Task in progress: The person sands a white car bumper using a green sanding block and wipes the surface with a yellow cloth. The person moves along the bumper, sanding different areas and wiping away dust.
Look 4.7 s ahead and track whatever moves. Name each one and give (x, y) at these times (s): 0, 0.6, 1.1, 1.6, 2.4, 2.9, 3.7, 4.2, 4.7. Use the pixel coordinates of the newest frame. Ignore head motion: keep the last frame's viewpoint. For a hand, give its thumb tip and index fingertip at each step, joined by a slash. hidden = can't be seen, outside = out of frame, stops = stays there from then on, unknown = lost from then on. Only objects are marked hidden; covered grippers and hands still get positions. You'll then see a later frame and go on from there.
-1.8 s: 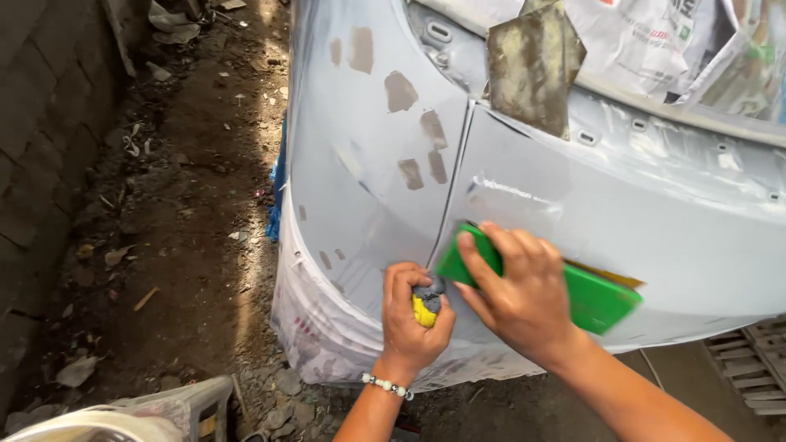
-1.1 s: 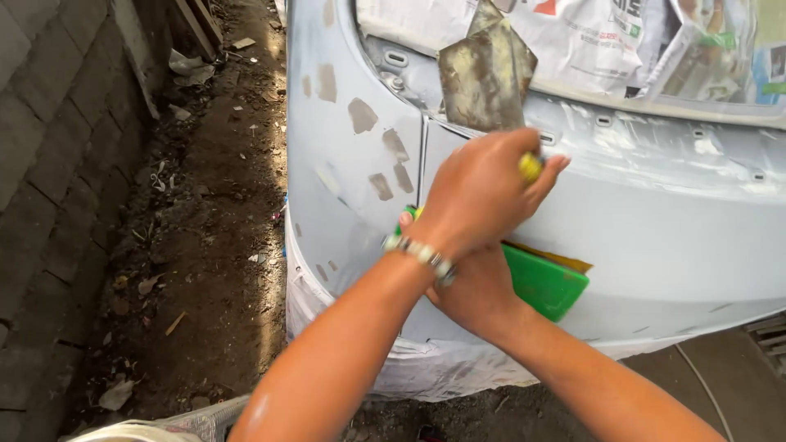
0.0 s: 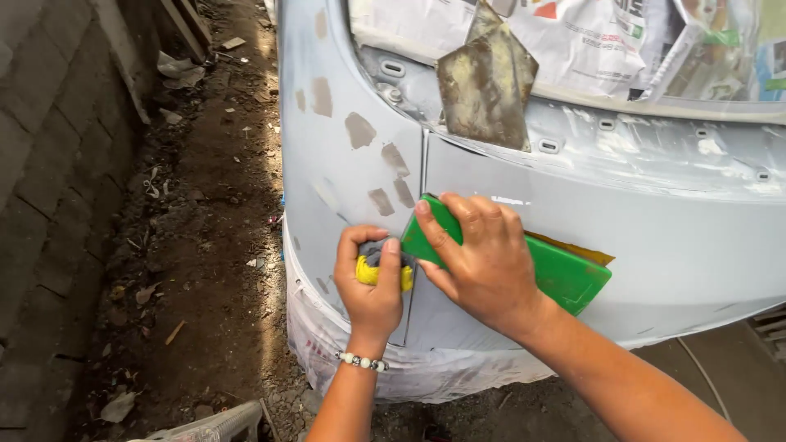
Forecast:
green sanding block: (508, 254) (546, 264) (537, 288) (525, 263) (519, 295) (518, 319) (516, 280) (498, 344) (504, 382)
yellow and gray cloth: (383, 268) (396, 280) (396, 284) (388, 286) (388, 295) (386, 298) (389, 298) (451, 367) (472, 352)
left hand: (400, 245)/(390, 240) (409, 258)/(399, 251) (408, 259)/(399, 253) (401, 268)/(393, 265) (403, 279)/(392, 269) (398, 281)/(391, 272) (404, 288)/(398, 277) (485, 356)/(476, 334) (508, 368)/(505, 355)
right hand: (421, 263)/(421, 206) (461, 274)/(457, 219) (451, 299)/(441, 257) (447, 257)/(443, 218) (439, 295)/(425, 261) (439, 316)/(424, 282) (439, 281)/(440, 234) (533, 355)/(494, 303) (481, 345)/(445, 344)

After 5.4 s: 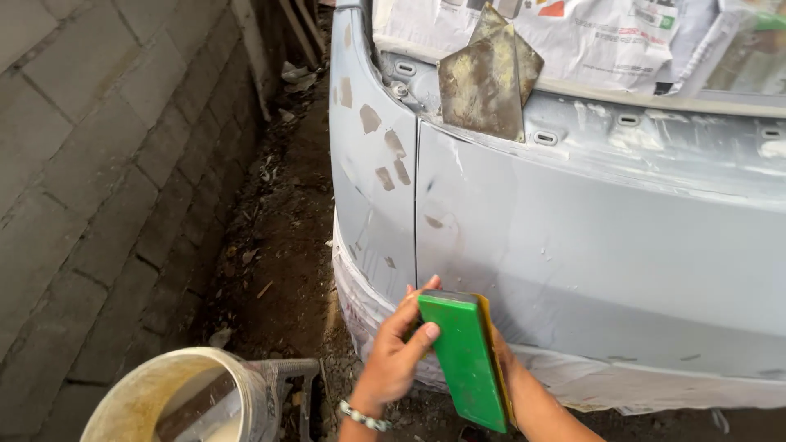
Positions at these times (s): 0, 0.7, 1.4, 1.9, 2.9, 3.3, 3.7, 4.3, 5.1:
green sanding block: (467, 360) (437, 307) (423, 247) (423, 255) (407, 243) (419, 268) (419, 259) stops
yellow and gray cloth: (461, 268) (494, 209) (459, 182) (462, 180) (464, 176) (463, 173) stops
left hand: (437, 326)/(446, 298) (395, 259)/(387, 247) (454, 237)/(403, 213) (453, 233)/(417, 205) (435, 225)/(396, 197) (454, 257)/(422, 228) (454, 242)/(423, 213) (447, 231)/(413, 205) (445, 235)/(408, 208)
right hand: (456, 330)/(435, 316) (485, 233)/(470, 205) (435, 198)/(442, 179) (444, 193)/(450, 178) (446, 190)/(452, 175) (445, 187)/(449, 172) (444, 189)/(450, 172) (444, 187)/(447, 171) (441, 180)/(443, 171)

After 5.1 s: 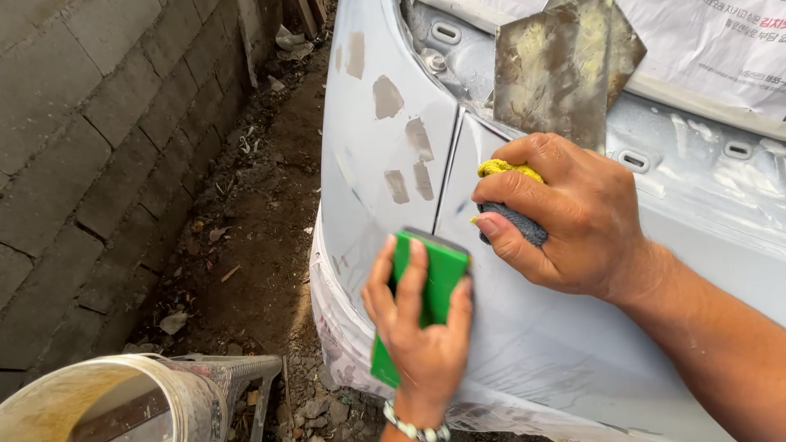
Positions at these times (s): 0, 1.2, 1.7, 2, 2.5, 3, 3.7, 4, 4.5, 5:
green sanding block: (420, 309) (361, 413) (438, 400) (458, 351) (451, 331) (436, 317) (422, 313) (410, 343) (365, 419) outside
yellow and gray cloth: (511, 201) (431, 234) (522, 249) (532, 217) (524, 214) (522, 207) (519, 205) (508, 208) (456, 247) (444, 267)
left hand: (466, 284)/(418, 241) (396, 382)/(336, 347) (490, 378)/(419, 326) (515, 331)/(458, 283) (510, 313)/(461, 264) (487, 294)/(434, 248) (467, 282)/(409, 239) (456, 317)/(396, 267) (407, 404)/(349, 348) outside/(373, 393)
right hand: (479, 214)/(485, 199) (427, 245)/(424, 221) (494, 258)/(494, 247) (507, 218)/(498, 201) (499, 222)/(495, 205) (503, 218)/(493, 204) (491, 211)/(490, 196) (472, 216)/(477, 186) (446, 282)/(416, 249) (428, 305)/(399, 274)

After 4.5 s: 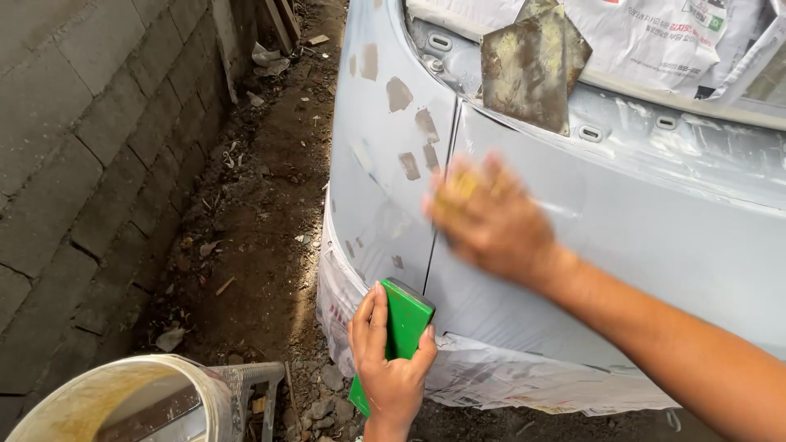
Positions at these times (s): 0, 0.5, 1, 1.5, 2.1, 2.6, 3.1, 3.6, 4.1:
green sanding block: (395, 344) (415, 382) (471, 362) (492, 356) (497, 410) (463, 425) (487, 420) outside outside
yellow and gray cloth: (459, 196) (451, 215) (526, 403) (535, 398) (570, 391) (478, 410) (487, 400) (524, 395) (610, 398)
left hand: (427, 331)/(378, 287) (451, 372)/(401, 321) (507, 351)/(429, 258) (533, 347)/(488, 219) (530, 381)/(522, 316) (434, 349)/(450, 360) (443, 346)/(481, 364) (473, 370)/(492, 358) (589, 393)/(559, 375)
right hand: (452, 228)/(428, 200) (439, 250)/(416, 221) (526, 431)/(516, 407) (538, 418)/(524, 398) (559, 375)/(542, 360) (459, 401)/(446, 386) (466, 394)/(461, 397) (512, 387)/(505, 360) (601, 391)/(597, 365)

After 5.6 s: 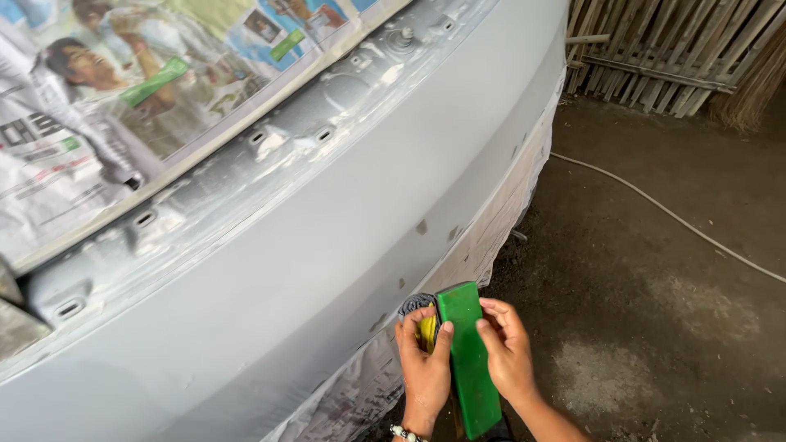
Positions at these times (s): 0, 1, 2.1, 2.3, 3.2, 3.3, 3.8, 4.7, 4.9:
green sanding block: (468, 360) (474, 325) (551, 138) (554, 120) (515, 35) (514, 35) (510, 32) (532, 4) (532, 8)
yellow and gray cloth: (420, 319) (443, 291) (504, 26) (504, 19) (487, 34) (488, 36) (489, 38) (488, 32) (488, 31)
left hand: (446, 325)/(432, 314) (460, 295)/(434, 266) (498, 47)/(507, 13) (499, 17)/(497, 0) (489, 44)/(483, 13) stops
right hand: (480, 322)/(480, 302) (479, 279)/(478, 269) (559, 103)/(549, 94) (547, 86)/(540, 78) (495, 29)/(508, 1) (489, 43)/(496, 11) (486, 35)/(495, 2) (488, 24)/(484, 1) (487, 30)/(482, 7)

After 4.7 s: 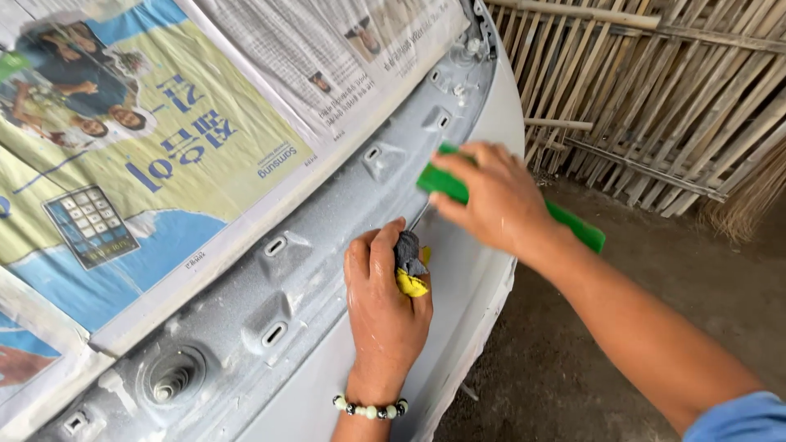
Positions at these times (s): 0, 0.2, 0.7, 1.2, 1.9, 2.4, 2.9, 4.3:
green sanding block: (510, 203) (510, 203) (507, 213) (467, 254) (466, 237) (470, 232) (465, 258) (472, 248)
left hand: (418, 265)/(398, 225) (417, 273)/(402, 225) (420, 263)/(401, 224) (413, 273)/(400, 223) (411, 270)/(396, 224) (411, 281)/(398, 232) stops
right hand: (430, 217)/(429, 173) (429, 223)/(427, 178) (434, 218)/(439, 176) (430, 243)/(443, 196) (429, 203)/(453, 167) (429, 211)/(452, 172) (423, 248)/(444, 200) (427, 226)/(451, 185)

